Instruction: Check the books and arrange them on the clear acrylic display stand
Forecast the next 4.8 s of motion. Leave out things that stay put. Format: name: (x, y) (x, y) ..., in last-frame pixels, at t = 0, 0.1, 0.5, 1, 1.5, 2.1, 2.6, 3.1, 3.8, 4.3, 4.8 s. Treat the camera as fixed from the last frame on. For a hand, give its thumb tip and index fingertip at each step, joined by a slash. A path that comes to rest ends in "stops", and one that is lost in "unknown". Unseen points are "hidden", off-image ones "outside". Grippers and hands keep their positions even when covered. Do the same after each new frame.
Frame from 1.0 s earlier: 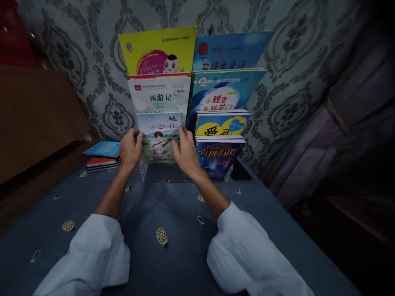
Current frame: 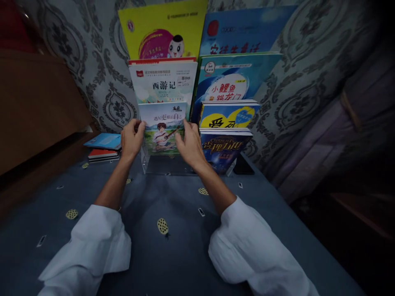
light blue book with barcode: (104, 141) (104, 141) (104, 141) (104, 141) (108, 140) (108, 141) (107, 142) (102, 156) (126, 218) (171, 240) (166, 220)
left hand: (143, 122)/(143, 128) (142, 120)/(143, 125) (142, 113)/(142, 120) (142, 110)/(142, 116) (119, 138)/(113, 135) (118, 150)/(113, 148) (114, 152)/(110, 151) (94, 174)/(101, 170) (161, 245)/(165, 241) outside (142, 264)/(156, 242)
right hand: (177, 134)/(178, 116) (178, 132)/(179, 114) (182, 126)/(182, 104) (181, 125)/(180, 107) (210, 103)/(201, 84) (214, 100)/(195, 89) (220, 98)/(197, 88) (221, 97)/(199, 87) (123, 225)/(119, 219) (182, 223)/(172, 209) (191, 241)/(182, 222)

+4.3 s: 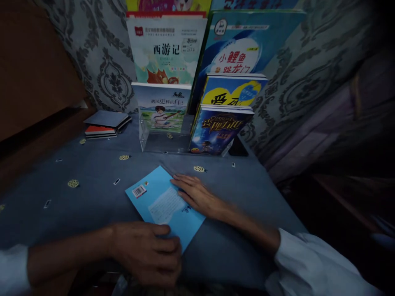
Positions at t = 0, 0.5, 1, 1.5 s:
light blue book with barcode: (167, 206) (163, 191) (192, 184) (194, 187)
left hand: (172, 274)/(175, 269) (141, 223)/(154, 207) (182, 209)/(186, 190) (181, 176)/(181, 164)
right hand: (177, 193)/(169, 182) (185, 207)/(177, 193) (206, 187)/(199, 176) (195, 166)/(189, 158)

